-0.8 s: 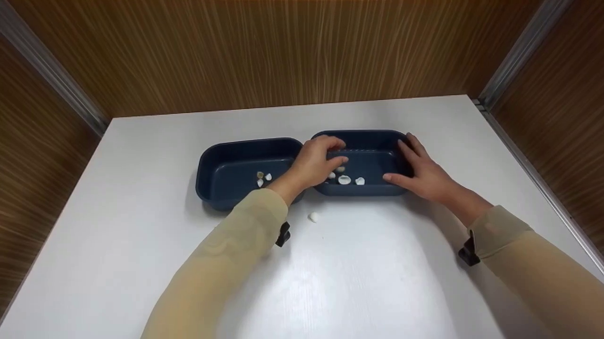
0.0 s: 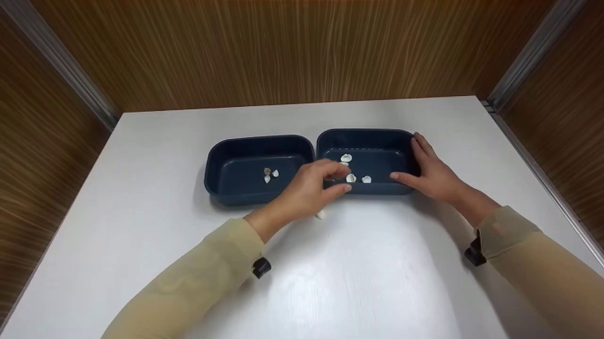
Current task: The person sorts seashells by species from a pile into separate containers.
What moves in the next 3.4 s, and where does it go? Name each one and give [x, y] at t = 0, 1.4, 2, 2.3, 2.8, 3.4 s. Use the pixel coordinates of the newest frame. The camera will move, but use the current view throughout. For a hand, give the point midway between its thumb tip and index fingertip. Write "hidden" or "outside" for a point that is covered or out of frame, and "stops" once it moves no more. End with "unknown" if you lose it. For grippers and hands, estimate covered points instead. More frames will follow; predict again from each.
small white seashell: [321, 215] [321, 215] [320, 218] [320, 220] [338, 205] [339, 161]
left hand: [355, 179] [327, 213] [327, 217] [326, 219] [343, 203] [347, 160]

